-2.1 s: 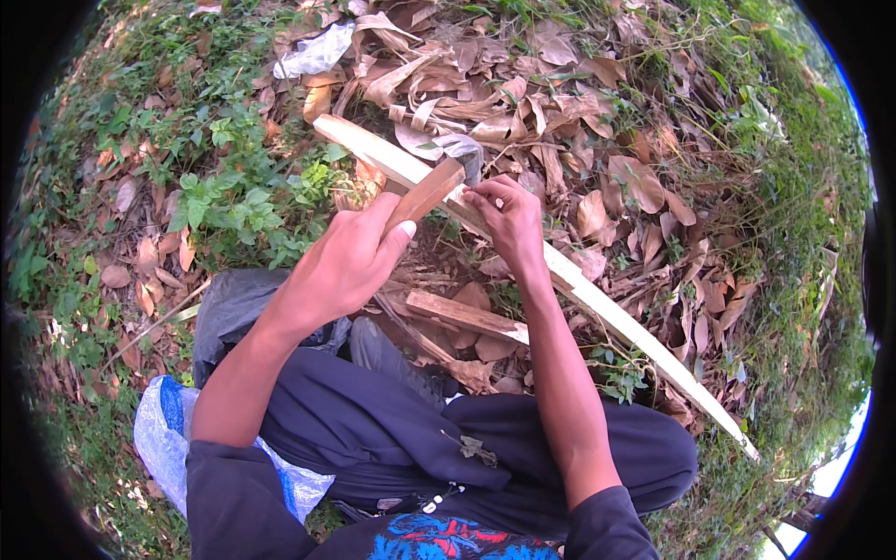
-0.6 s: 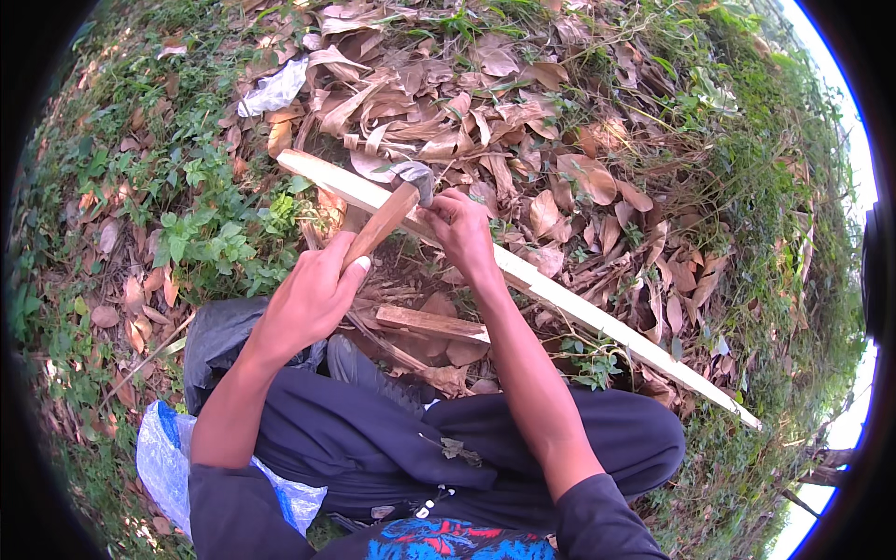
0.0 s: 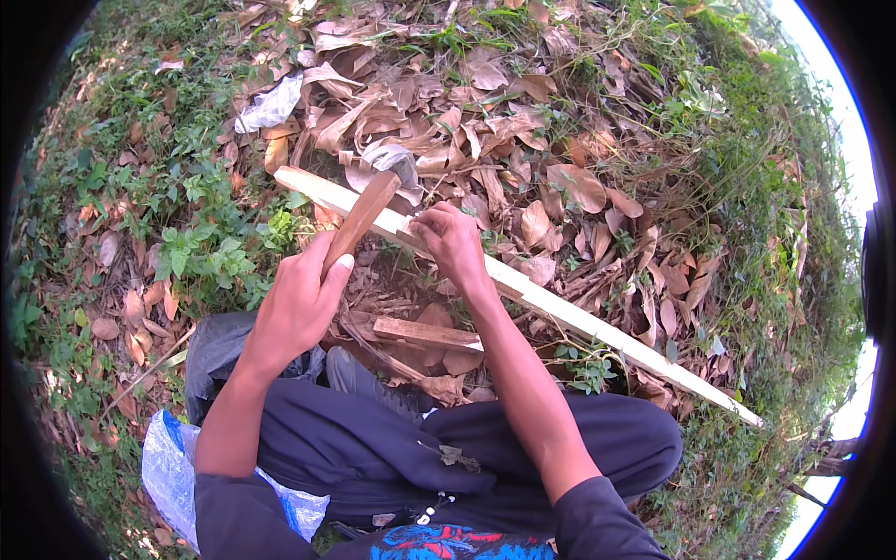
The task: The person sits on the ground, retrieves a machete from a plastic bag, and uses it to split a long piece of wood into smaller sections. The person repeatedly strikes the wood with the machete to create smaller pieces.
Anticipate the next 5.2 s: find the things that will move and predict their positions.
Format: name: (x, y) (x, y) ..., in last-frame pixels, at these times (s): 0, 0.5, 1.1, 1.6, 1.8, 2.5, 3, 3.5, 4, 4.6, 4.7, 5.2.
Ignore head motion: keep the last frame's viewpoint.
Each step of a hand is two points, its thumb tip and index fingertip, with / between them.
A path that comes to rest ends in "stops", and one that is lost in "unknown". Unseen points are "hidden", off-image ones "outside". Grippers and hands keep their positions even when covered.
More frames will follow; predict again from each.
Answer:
claw hammer with wooden handle: (356, 224) (367, 220) (373, 225) (361, 231) (356, 233) (333, 231) (318, 238) (472, 377) (544, 365) (574, 305) (562, 313) (553, 310)
left hand: (352, 259)/(345, 244) (361, 263)/(352, 253) (363, 263)/(354, 245) (351, 263)/(343, 256) (349, 267)/(340, 257) (326, 263)/(316, 255) (324, 260)/(329, 244) (462, 403)/(460, 363) (416, 308)/(405, 318) (421, 226)/(406, 242) (425, 227)/(406, 241) (435, 234)/(402, 234)
right hand: (417, 228)/(419, 223) (417, 226)/(421, 222) (418, 226)/(422, 223) (417, 230)/(421, 223) (418, 236)/(423, 220) (453, 273)/(479, 248) (458, 274)/(481, 248) (462, 382)/(459, 357) (528, 393)/(544, 371) (568, 342)/(567, 349) (558, 346)/(558, 353) (551, 349)/(551, 346)

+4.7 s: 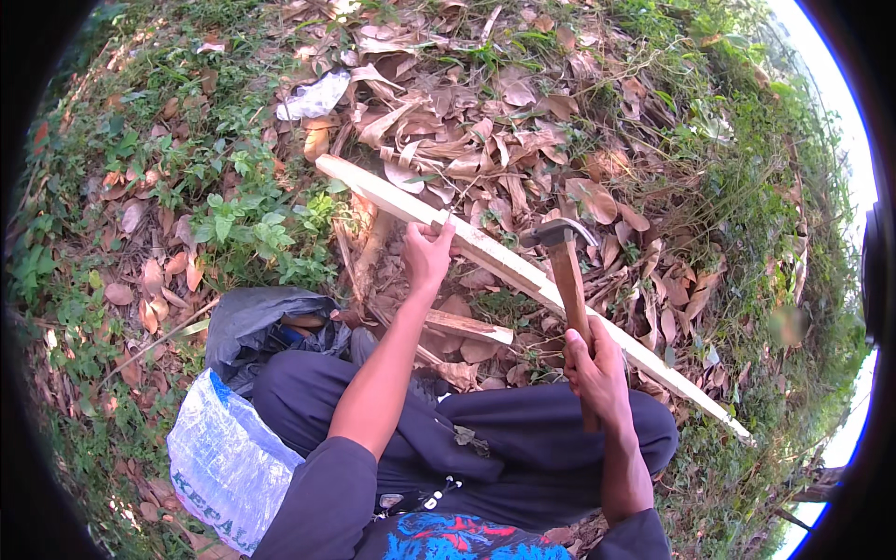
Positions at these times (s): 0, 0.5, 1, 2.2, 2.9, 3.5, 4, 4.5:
claw hammer with wooden handle: (574, 301) (566, 298) (515, 219) (502, 227) (504, 218) (508, 209) (519, 209) (510, 219)
left hand: (452, 222)/(432, 234) (461, 228)/(430, 227) (468, 232)/(429, 224) stops
right hand: (570, 329)/(569, 338) (564, 332)/(562, 331) (529, 255)/(523, 198) (518, 256)/(510, 207) (521, 251)/(511, 200) (521, 248)/(516, 197) (520, 242)/(531, 225) (514, 243)/(532, 247)

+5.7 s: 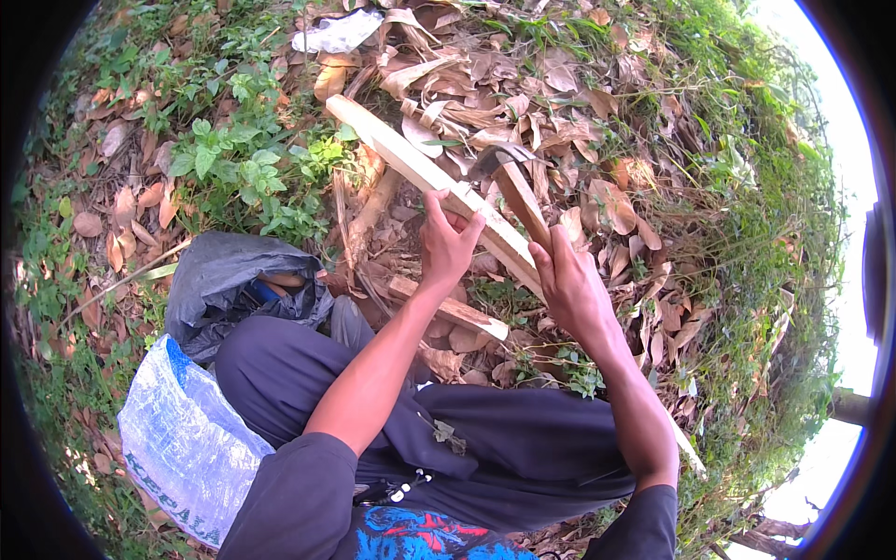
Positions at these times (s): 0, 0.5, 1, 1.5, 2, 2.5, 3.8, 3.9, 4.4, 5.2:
claw hammer with wooden handle: (531, 217) (533, 215) (538, 214) (546, 203) (553, 204) (544, 217) (538, 220) (525, 225) (537, 214) (525, 224)

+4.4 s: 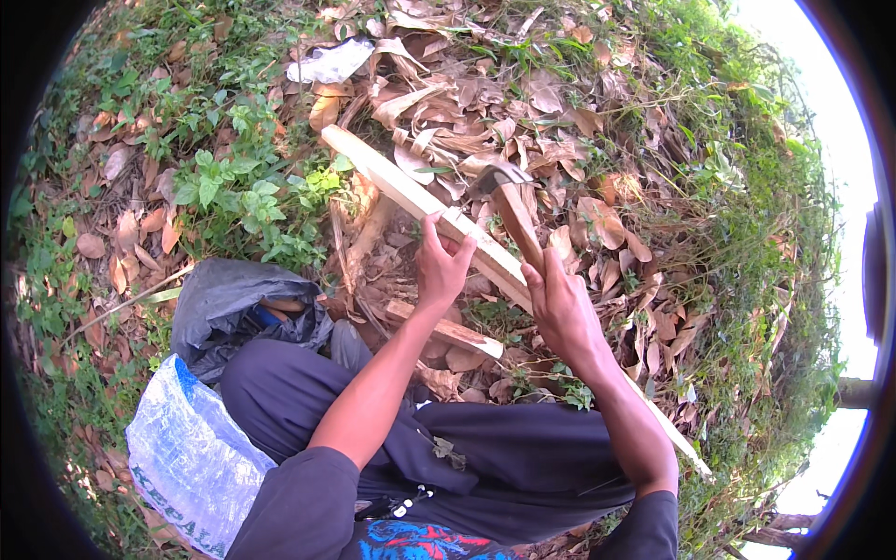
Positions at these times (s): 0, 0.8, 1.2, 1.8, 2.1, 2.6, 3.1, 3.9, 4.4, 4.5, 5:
left hand: (472, 238)/(442, 216) (474, 238)/(446, 217) (473, 236)/(440, 218) (471, 237)/(428, 227) (474, 235)/(440, 218) (470, 232)/(429, 224) (473, 235)/(440, 234) stops

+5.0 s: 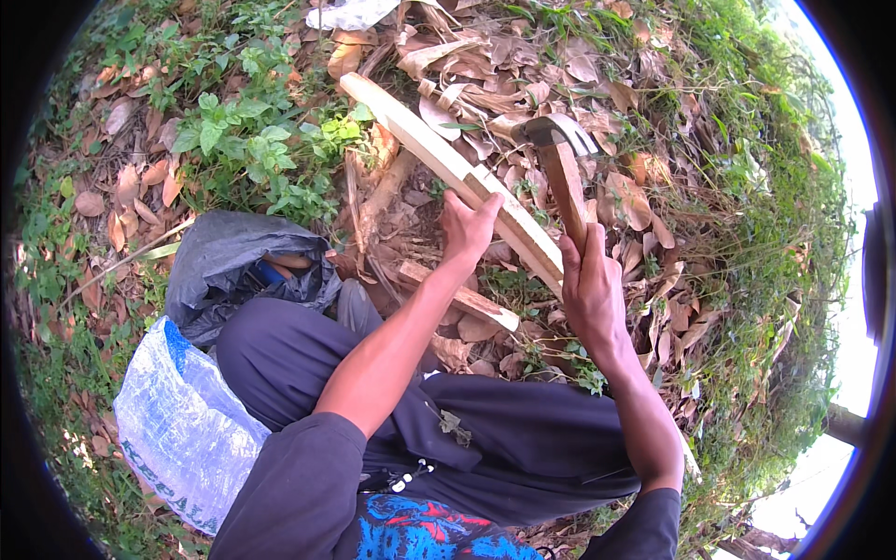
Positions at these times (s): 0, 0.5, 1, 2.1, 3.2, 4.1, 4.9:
claw hammer with wooden handle: (571, 206) (565, 209) (551, 209) (547, 210) (552, 212) (559, 180) (555, 198)
right hand: (563, 240)/(575, 244) (561, 247)/(575, 251) (550, 245)/(565, 246) (552, 242)/(566, 245) (551, 249)/(566, 249) (563, 210)/(576, 218) (560, 222)/(577, 234)

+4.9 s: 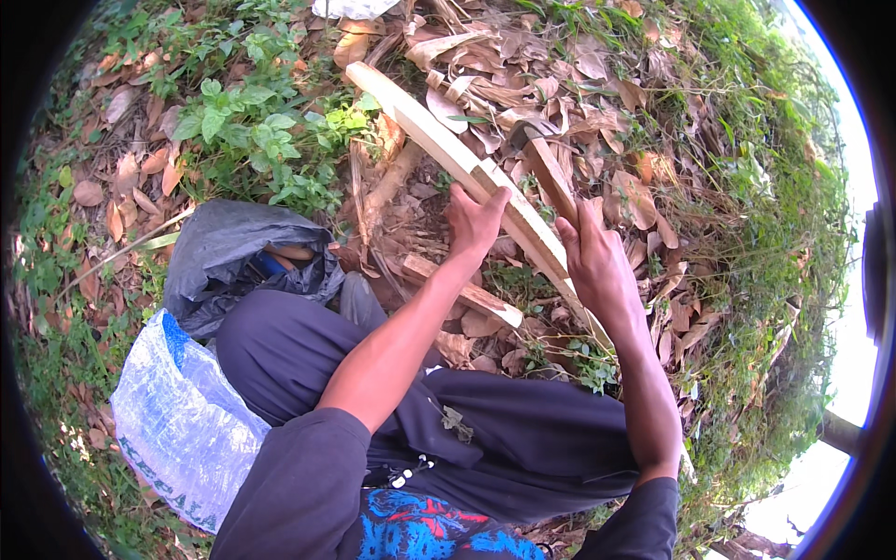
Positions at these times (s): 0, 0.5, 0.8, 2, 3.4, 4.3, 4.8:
claw hammer with wooden handle: (561, 193) (552, 204) (582, 193) (561, 196) stops
right hand: (567, 218)/(583, 230) (563, 233)/(579, 239) (582, 228)/(596, 232) (567, 221)/(582, 234) stops

